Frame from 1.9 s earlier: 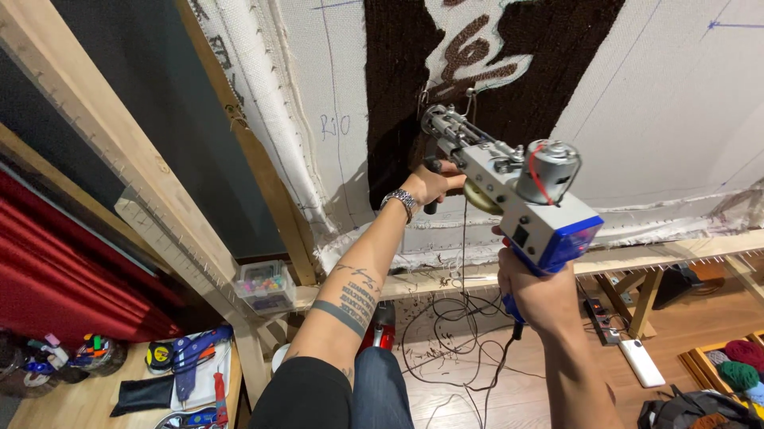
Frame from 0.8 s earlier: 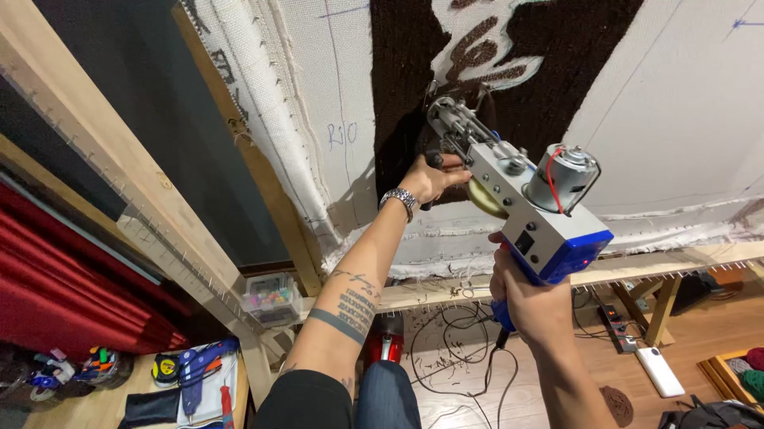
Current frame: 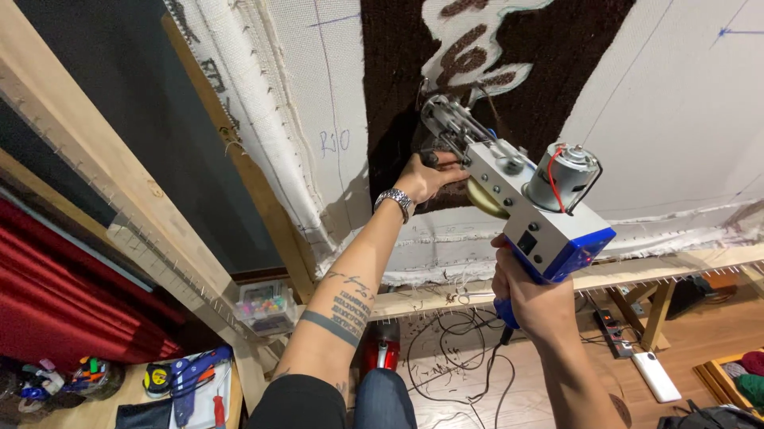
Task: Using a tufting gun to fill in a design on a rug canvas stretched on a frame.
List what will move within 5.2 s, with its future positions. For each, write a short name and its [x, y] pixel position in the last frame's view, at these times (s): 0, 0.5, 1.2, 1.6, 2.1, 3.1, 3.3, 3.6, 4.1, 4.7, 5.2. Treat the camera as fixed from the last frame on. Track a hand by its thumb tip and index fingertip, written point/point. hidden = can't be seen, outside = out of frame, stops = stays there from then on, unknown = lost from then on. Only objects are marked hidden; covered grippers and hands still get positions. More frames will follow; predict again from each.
silver and blue tufting gun: [521, 200] [522, 196] [602, 242] [650, 263] [631, 276] [639, 337] [610, 346] [604, 370] [611, 372] [606, 382] [511, 327]
dark brown yarn strand: [466, 238] [464, 240] [509, 272] [554, 301] [535, 306] [522, 379] [496, 394] [498, 420] [483, 427] outside outside
left hand: [463, 173]/[453, 161] [468, 166]/[460, 153] [526, 212]/[515, 206] [540, 240]/[549, 227] [547, 245]/[541, 252] [538, 328]/[531, 324] [499, 346]/[502, 351] [502, 355]/[505, 351] [506, 371]/[500, 372] [498, 361]/[509, 368] [437, 340]/[430, 337]
right hand: [500, 251]/[492, 246] [500, 248]/[492, 241] [602, 327]/[589, 291] [648, 358]/[620, 320] [644, 374]/[646, 359] outside outside outside outside outside [510, 428]/[510, 419]

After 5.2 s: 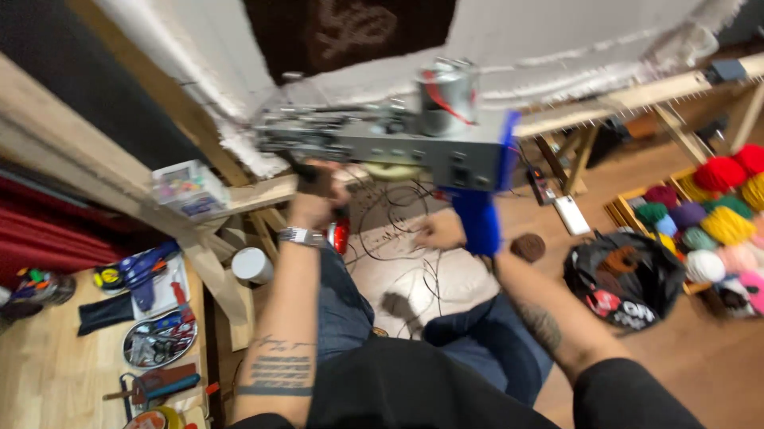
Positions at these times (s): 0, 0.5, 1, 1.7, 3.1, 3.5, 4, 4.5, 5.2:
silver and blue tufting gun: [406, 149] [343, 163] [354, 179] [397, 145] [426, 9] [422, 6] [402, 6] outside [395, 0]
dark brown yarn strand: [427, 260] [585, 223] [515, 226] [384, 232] [343, 88] [345, 84] [348, 82] [342, 67] [355, 68]
left hand: [336, 171]/[331, 169] [297, 180]/[294, 197] [312, 192]/[303, 211] [320, 168]/[318, 170] [342, 3]/[343, 10] outside/[343, 5] outside outside outside
right hand: [414, 241]/[418, 237] [614, 154]/[622, 147] unknown

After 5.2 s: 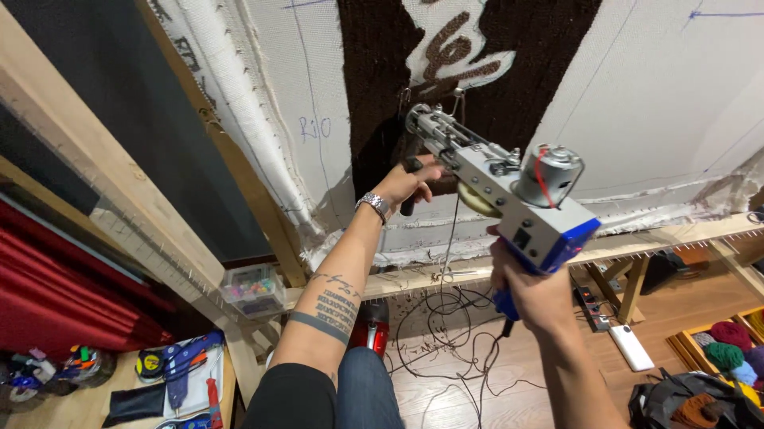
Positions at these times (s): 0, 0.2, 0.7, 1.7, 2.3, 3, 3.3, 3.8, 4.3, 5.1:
silver and blue tufting gun: [498, 191] [522, 201] [554, 208] [595, 219] [529, 208] [518, 205] [508, 203] [516, 209] [508, 201] [473, 183]
dark brown yarn strand: [452, 232] [454, 244] [458, 255] [474, 265] [448, 251] [450, 246] [447, 242] [451, 244] [449, 239] [444, 230]
left hand: [437, 174]/[437, 162] [456, 191]/[454, 178] [476, 194]/[475, 185] [493, 209]/[489, 212] [468, 193]/[462, 189] [462, 188]/[457, 185] [457, 186]/[451, 181] [457, 189]/[453, 182] [454, 183]/[450, 178] [431, 163]/[427, 158]
right hand: [492, 243]/[489, 238] [515, 262]/[514, 260] [546, 282]/[547, 290] [591, 296]/[593, 287] [522, 271]/[523, 269] [510, 268]/[508, 259] [503, 266]/[500, 258] [506, 271]/[504, 263] [501, 266]/[498, 258] [463, 244]/[455, 232]

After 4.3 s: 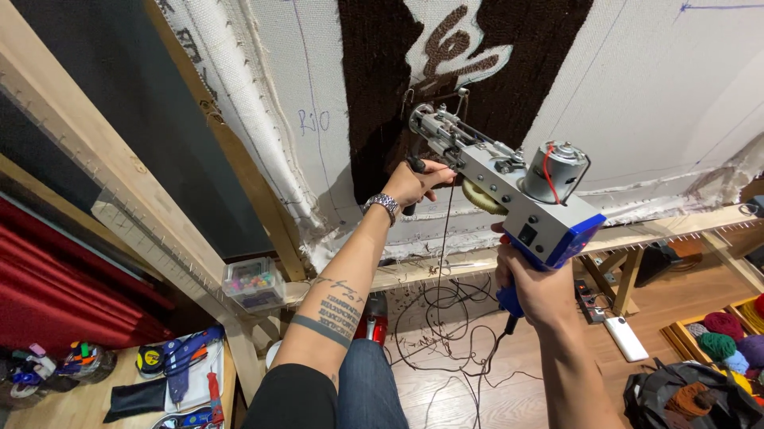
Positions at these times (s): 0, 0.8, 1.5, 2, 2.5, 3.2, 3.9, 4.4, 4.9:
silver and blue tufting gun: [504, 188] [469, 173] [461, 175] [466, 169] [471, 160] [475, 150] [482, 137] [489, 126] [492, 118]
dark brown yarn strand: [446, 226] [442, 221] [439, 216] [426, 207] [439, 206] [457, 197] [450, 194] [460, 197] [470, 200]
left hand: [451, 173]/[447, 168] [428, 155]/[425, 150] [423, 144]/[417, 141] [424, 140]/[423, 138] [426, 132]/[418, 129] [428, 119]/[430, 121] [427, 112]/[428, 109] [428, 105]/[428, 99] [431, 99]/[432, 97]
right hand: [497, 249]/[494, 242] [460, 229]/[453, 218] [446, 218]/[440, 210] [448, 214]/[442, 207] [455, 205]/[447, 197] [462, 196]/[453, 188] [470, 191]/[460, 182] [480, 181]/[468, 171] [480, 176]/[471, 167]

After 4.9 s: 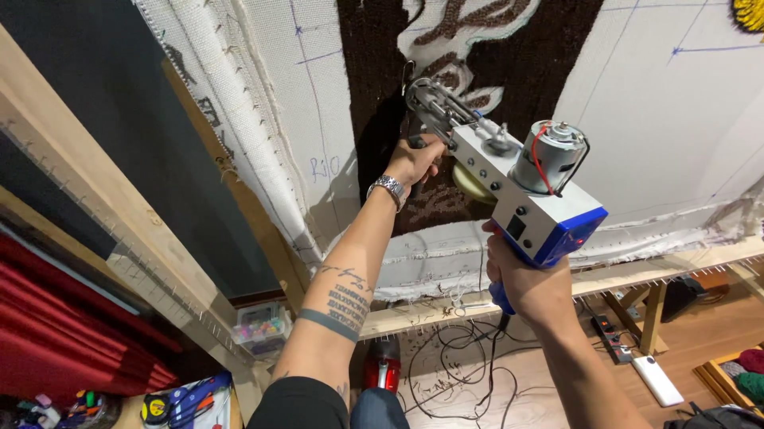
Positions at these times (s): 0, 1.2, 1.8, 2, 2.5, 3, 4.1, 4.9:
silver and blue tufting gun: [501, 176] [617, 238] [676, 246] [623, 258] [569, 247] [555, 241] [489, 229] [483, 219]
dark brown yarn strand: [482, 253] [504, 290] [514, 293] [497, 299] [464, 300] [458, 297] [448, 265] [449, 258]
left hand: [438, 154]/[439, 151] [520, 216]/[523, 217] [538, 223]/[543, 218] [505, 232]/[518, 228] [482, 243]/[485, 248] [469, 248]/[469, 253] [452, 201]/[445, 195] [441, 189]/[432, 189]
right hand: [493, 241]/[483, 232] [623, 329]/[609, 293] [662, 346]/[637, 307] [627, 348]/[602, 313] [575, 324]/[564, 306] [563, 318]/[546, 294] [495, 297]/[500, 279] [473, 290]/[462, 274]

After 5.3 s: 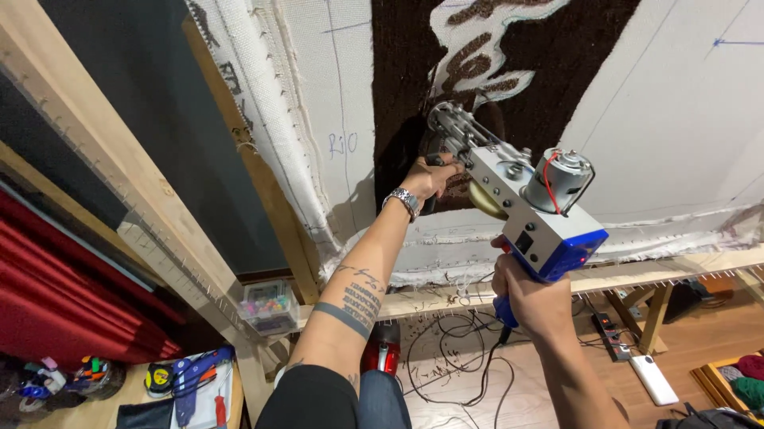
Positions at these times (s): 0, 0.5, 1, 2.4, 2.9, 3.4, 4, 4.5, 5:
silver and blue tufting gun: [513, 197] [520, 195] [529, 182] [541, 159] [581, 165] [694, 208] [652, 246] [612, 230] [580, 215]
dark brown yarn strand: [460, 244] hidden hidden [496, 250] [509, 222] [546, 255] [518, 292] [522, 283] [496, 271]
left hand: [460, 171]/[454, 168] [469, 163]/[446, 169] [470, 154]/[455, 151] [477, 130]/[466, 128] [494, 144]/[488, 134] [567, 172]/[569, 172] [542, 237]/[533, 232] [532, 221]/[525, 211] [519, 205]/[508, 199]
right hand: [505, 265]/[492, 252] [509, 259]/[498, 246] [518, 250]/[505, 236] [532, 229]/[523, 213] [577, 242]/[578, 235] [694, 307]/[666, 257] [670, 352]/[667, 342] [616, 321]/[620, 323] [585, 306]/[582, 293]

